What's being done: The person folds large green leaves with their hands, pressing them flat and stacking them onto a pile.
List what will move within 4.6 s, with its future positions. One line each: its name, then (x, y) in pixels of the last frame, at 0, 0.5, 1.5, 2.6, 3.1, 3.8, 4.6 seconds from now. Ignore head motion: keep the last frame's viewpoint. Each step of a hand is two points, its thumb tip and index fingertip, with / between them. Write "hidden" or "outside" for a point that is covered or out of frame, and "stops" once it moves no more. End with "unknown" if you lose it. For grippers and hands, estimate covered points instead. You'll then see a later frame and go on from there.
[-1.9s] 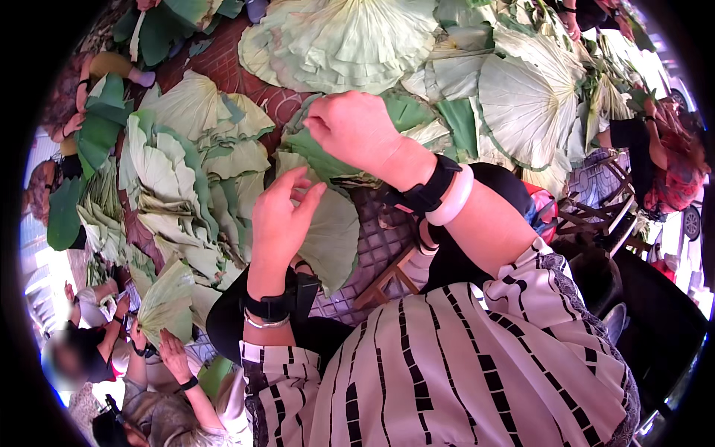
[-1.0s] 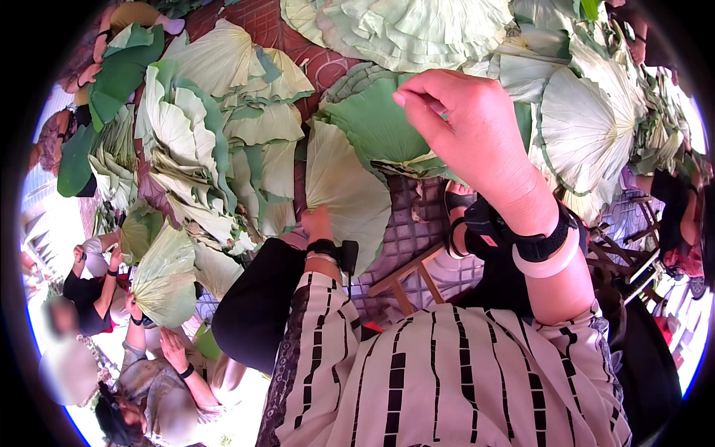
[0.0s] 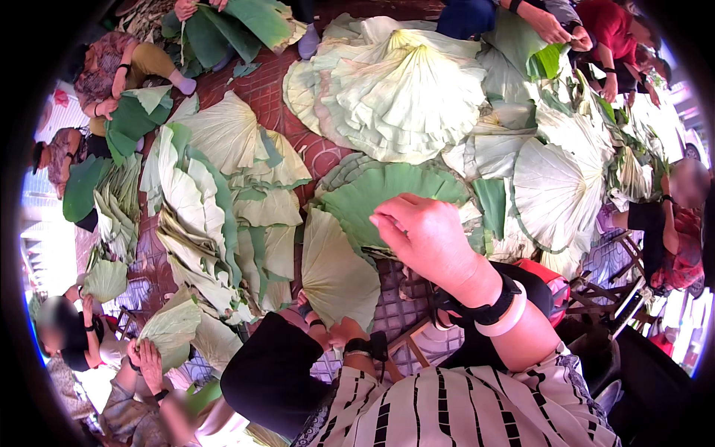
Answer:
large folded lotus leaf: (337, 274) (327, 280) (367, 236) (326, 211) (324, 224) (336, 195) (325, 197)
left hand: (337, 307)/(330, 312) (338, 269)/(331, 270) (390, 290)/(388, 273) (296, 227)/(300, 221) (299, 234)/(302, 224) (322, 237)/(306, 215) (304, 251)/(286, 218)
right hand: (381, 220)/(385, 216) (358, 226)/(369, 222) (326, 229)/(360, 239) (322, 261)/(330, 256) (321, 274)/(325, 267) (319, 262)/(324, 235) (309, 264)/(306, 233)

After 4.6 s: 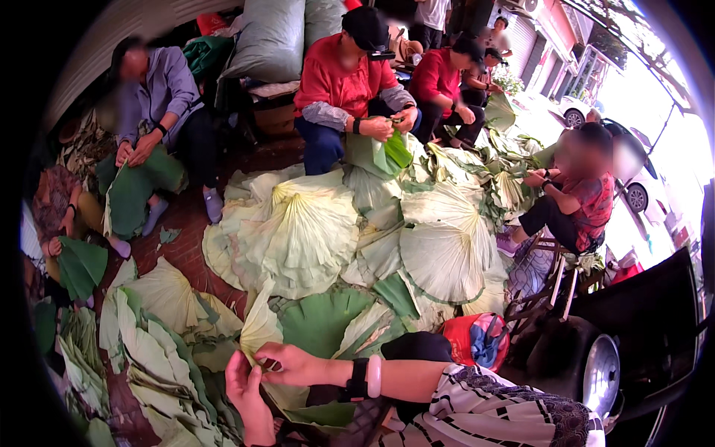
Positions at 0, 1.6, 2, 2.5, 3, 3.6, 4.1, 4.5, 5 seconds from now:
large folded lotus leaf: (264, 335) (283, 374) (277, 360) (274, 349) (270, 338) (271, 341) (270, 339) (268, 331) (263, 327)
left hand: (257, 369)/(239, 350) (274, 368)/(252, 342) (280, 361)/(254, 336) (285, 357)/(258, 333) (284, 362)/(260, 336) (283, 364)/(259, 337) (284, 366)/(259, 339) (281, 369)/(255, 341) (271, 379)/(244, 348)
right hand: (264, 379)/(256, 359) (288, 381)/(260, 350) (288, 381)/(266, 343) (288, 371)/(266, 345) (292, 369)/(270, 343) (291, 371)/(269, 344) (293, 372)/(270, 344) (290, 375)/(264, 345) (276, 385)/(256, 352)

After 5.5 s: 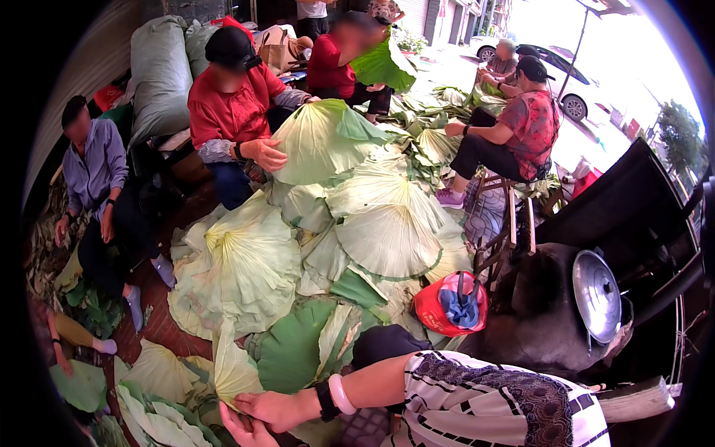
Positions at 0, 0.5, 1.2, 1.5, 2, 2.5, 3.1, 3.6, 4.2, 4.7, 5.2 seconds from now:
large folded lotus leaf: (236, 374) (235, 373) (236, 371) (232, 370) (233, 372) (237, 369) (235, 381) (243, 382) (242, 390) (257, 397) (237, 395)
left hand: (253, 414)/(227, 402) (250, 410)/(226, 401) (254, 412)/(226, 401) (252, 411)/(227, 400) (257, 416)/(225, 402) (255, 417)/(230, 400) (251, 405)/(234, 394) (254, 407)/(240, 396) (253, 407)/(240, 399) (259, 407)/(252, 402) (258, 409)/(249, 405)
right hand: (263, 426)/(234, 403) (260, 425)/(240, 408) (260, 426)/(239, 411) (257, 425)/(239, 410) (265, 418)/(236, 403) (263, 415)/(237, 398) (255, 400)/(243, 388) (254, 398)/(246, 388) (252, 394)/(244, 386) (252, 387)/(241, 380) (249, 386)/(229, 379)

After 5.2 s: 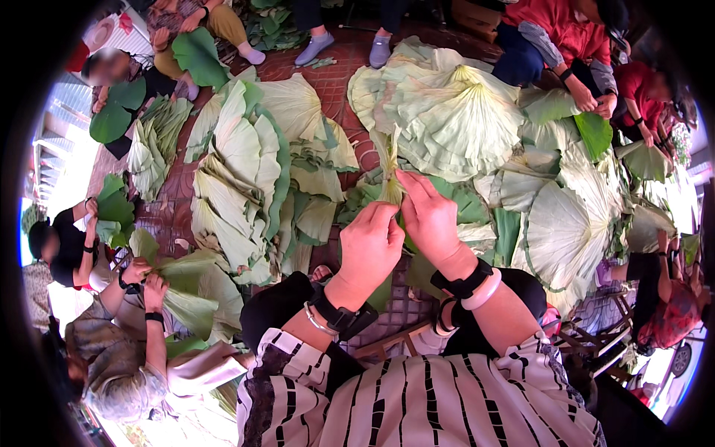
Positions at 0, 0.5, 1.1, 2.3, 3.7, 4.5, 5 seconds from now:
large folded lotus leaf: (390, 190) (389, 205) (395, 195) (393, 250) (386, 256) (378, 269) (380, 269)
left hand: (390, 221)/(394, 210) (395, 223)/(383, 197) (383, 215)/(381, 184) (371, 217)/(375, 214) (382, 225)/(376, 215) (380, 233)/(380, 224) (382, 230)/(383, 224)
right hand: (407, 197)/(403, 173) (401, 199)/(397, 183) (395, 202)/(398, 171) (394, 221)/(397, 213) (395, 222)/(395, 215) (394, 230)/(391, 227) (399, 226)/(396, 222)

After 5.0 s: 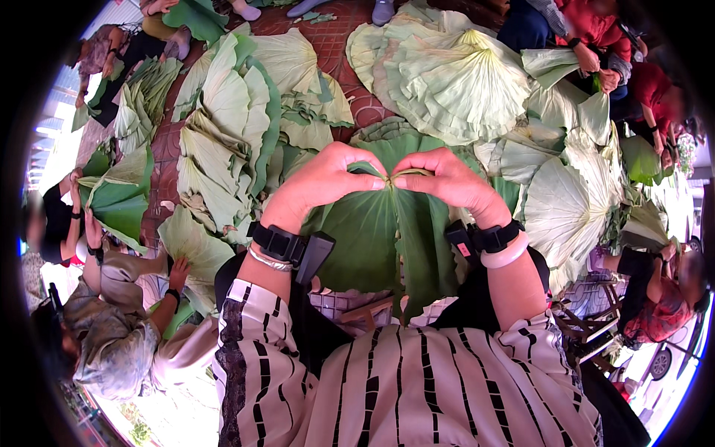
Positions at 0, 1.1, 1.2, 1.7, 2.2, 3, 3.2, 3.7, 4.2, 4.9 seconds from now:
large folded lotus leaf: (374, 229) (334, 202) (335, 191) (298, 191) (288, 199) (334, 179) (337, 179) (343, 177) (346, 158) (347, 153)
torn lotus leaf half: hidden (405, 208) (406, 200) (419, 201) (416, 240) (418, 214) stops
left hand: (378, 186)/(380, 180) (356, 157)/(355, 148) (353, 152)/(352, 143) (378, 170)/(381, 163) (375, 182)/(375, 181) (338, 137)/(335, 128) (335, 137)/(332, 128) (335, 138)/(332, 128) (330, 139)/(326, 129) (326, 140)/(322, 131)
right hand: (398, 183)/(394, 179) (413, 152)/(409, 147) (417, 146)/(413, 142) (392, 178)/(399, 172) (389, 185)/(392, 183) (392, 174)/(395, 171) (391, 176)/(394, 173) (392, 177)/(395, 170) (384, 176)/(387, 168) (381, 178)/(383, 169)

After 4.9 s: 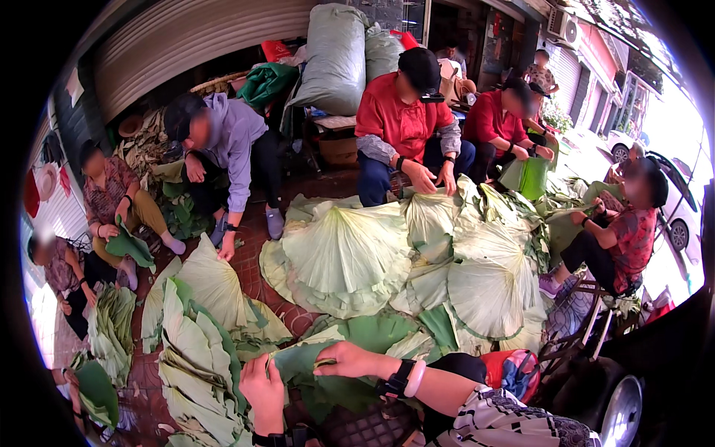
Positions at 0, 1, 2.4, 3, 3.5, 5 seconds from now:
large folded lotus leaf: (288, 367) (257, 351) (268, 365) (280, 356) (317, 279) (366, 345)
torn lotus leaf half: (341, 386) (331, 334) (325, 353) (325, 353) (325, 353) hidden
left hand: (271, 364)/(266, 358) (222, 355)/(217, 351) (237, 358)/(229, 354) (322, 374)/(312, 360) (273, 363)/(263, 350) (274, 365)/(272, 354)
right hand: (318, 373)/(319, 366) (385, 287)/(384, 293) (355, 348)/(348, 352) (303, 346)/(302, 347) (326, 299)/(318, 279) (356, 359)/(357, 351)

